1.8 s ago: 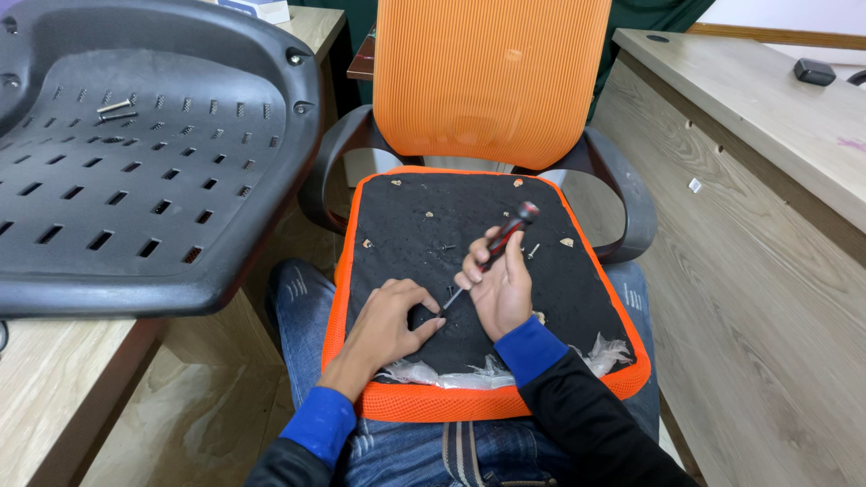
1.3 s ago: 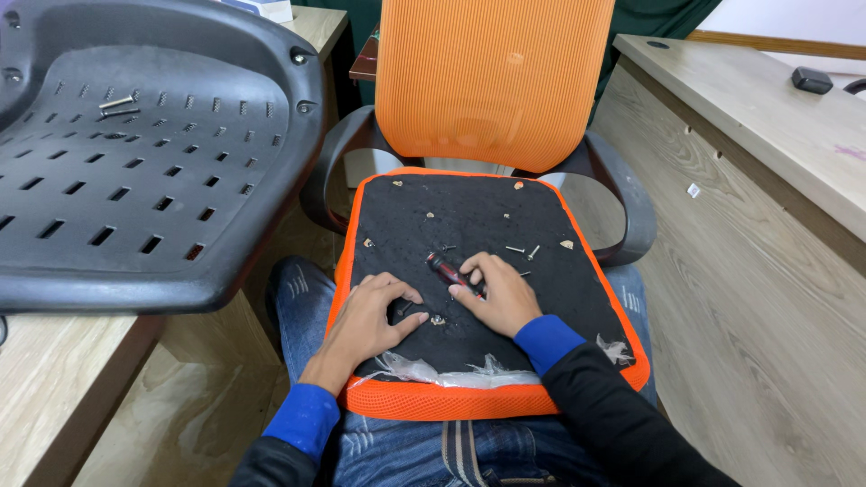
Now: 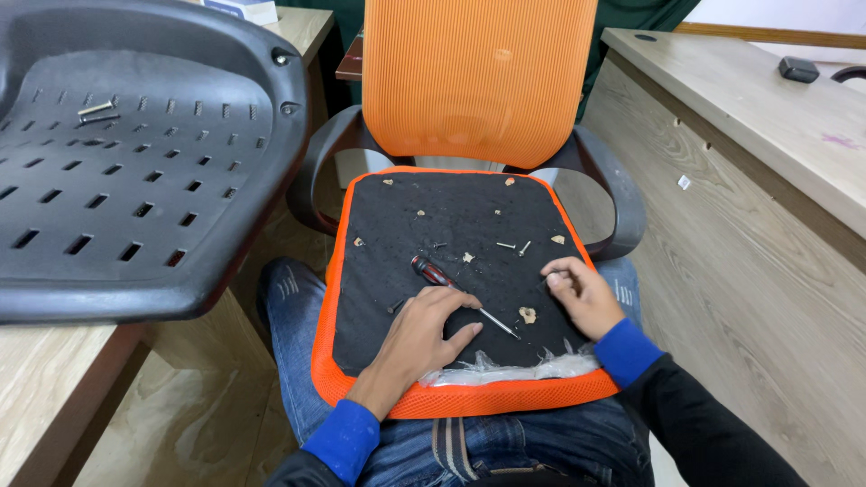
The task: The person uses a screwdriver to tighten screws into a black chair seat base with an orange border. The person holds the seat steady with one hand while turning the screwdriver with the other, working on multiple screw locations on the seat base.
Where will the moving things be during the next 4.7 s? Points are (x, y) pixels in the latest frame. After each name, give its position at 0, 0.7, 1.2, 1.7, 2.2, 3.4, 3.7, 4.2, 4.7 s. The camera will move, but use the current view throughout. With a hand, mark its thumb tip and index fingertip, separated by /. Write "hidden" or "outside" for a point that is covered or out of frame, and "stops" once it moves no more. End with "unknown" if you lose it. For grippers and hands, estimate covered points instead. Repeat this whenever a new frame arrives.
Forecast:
red and black screwdriver: (453, 288) (453, 288) (453, 288) (451, 288) (551, 245) (582, 251) (578, 255) (569, 252) (577, 250)
small black screw: (545, 279) (529, 301) (527, 310) stops
left hand: (480, 329)/(477, 305) (474, 334)/(471, 302) (473, 336)/(471, 306) (452, 327)/(454, 304) (459, 327)/(462, 299) (546, 351)/(525, 312) (546, 353)/(525, 312) (504, 357)/(499, 315) (497, 352)/(490, 320)
right hand: (547, 278)/(543, 274) (534, 305)/(533, 292) (522, 319)/(528, 305) (452, 309)/(462, 289) (569, 241)/(535, 244) (575, 253)/(577, 240) (598, 251)/(567, 238) (597, 249)/(554, 232) (584, 238)/(563, 237)

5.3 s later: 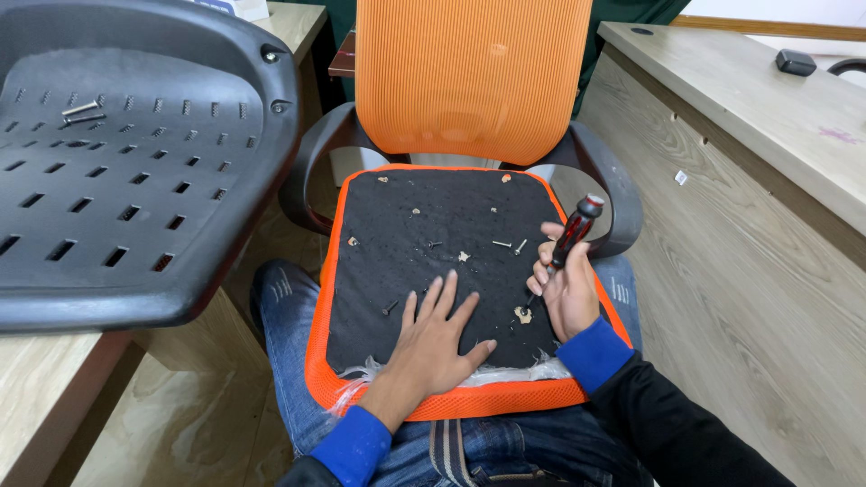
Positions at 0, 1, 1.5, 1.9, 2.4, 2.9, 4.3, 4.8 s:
left hand: (491, 349)/(472, 295) (480, 335)/(479, 298) stops
right hand: (586, 243)/(549, 231) (583, 241)/(554, 228) (594, 243)/(551, 235) (604, 242)/(563, 230) (607, 239)/(558, 230) (589, 241)/(548, 229) (574, 240)/(548, 232) (566, 242)/(549, 235)

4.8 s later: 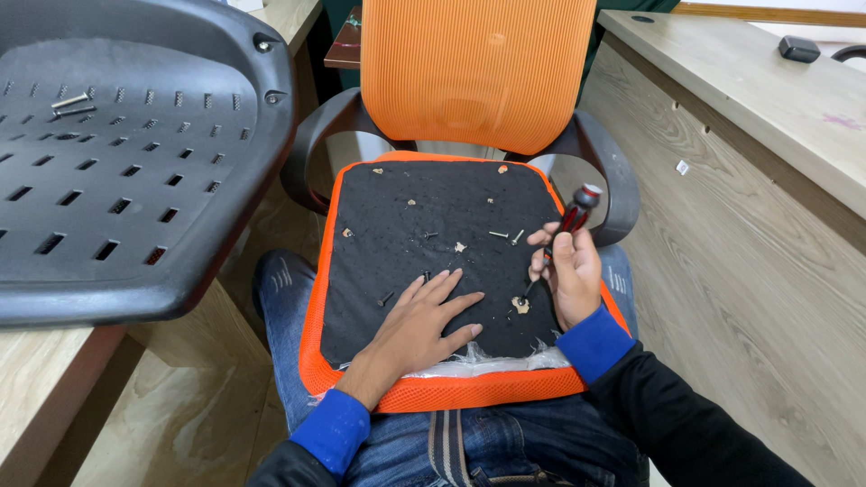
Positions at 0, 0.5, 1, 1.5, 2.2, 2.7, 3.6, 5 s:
left hand: (479, 331)/(478, 298) (479, 331)/(479, 298) (478, 331)/(478, 298) (478, 331)/(477, 299) (478, 332)/(478, 299) (470, 318)/(456, 267) (457, 311)/(439, 264) (457, 310)/(439, 266)
right hand: (567, 235)/(550, 228) (567, 232)/(554, 227) (572, 223)/(561, 230) (592, 227)/(562, 222) (574, 235)/(547, 229) (571, 234)/(552, 231) (571, 232)/(556, 229) (574, 228)/(559, 225)

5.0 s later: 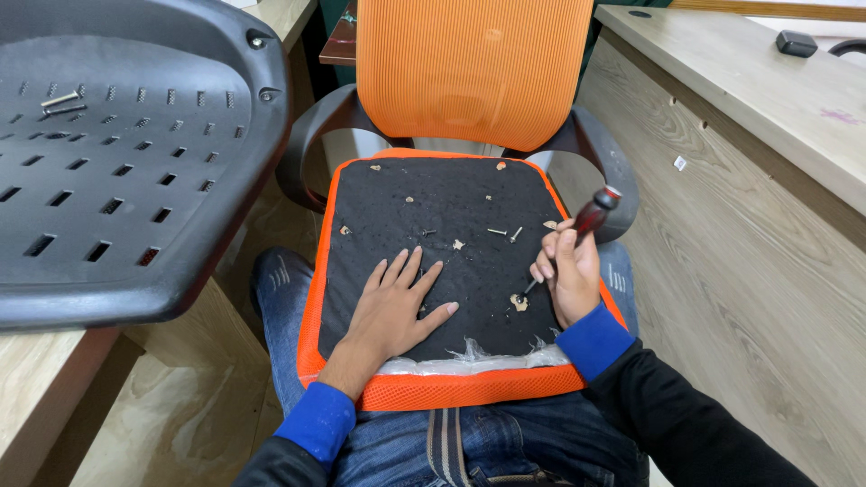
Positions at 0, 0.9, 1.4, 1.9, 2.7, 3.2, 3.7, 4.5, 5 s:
right hand: (570, 225)/(555, 222) (566, 229)/(558, 226) (568, 231)/(554, 224) (575, 232)/(556, 225) (583, 230)/(551, 219) (577, 234)/(553, 224) (560, 237)/(551, 222) (598, 229)/(552, 223) (588, 226)/(557, 227)

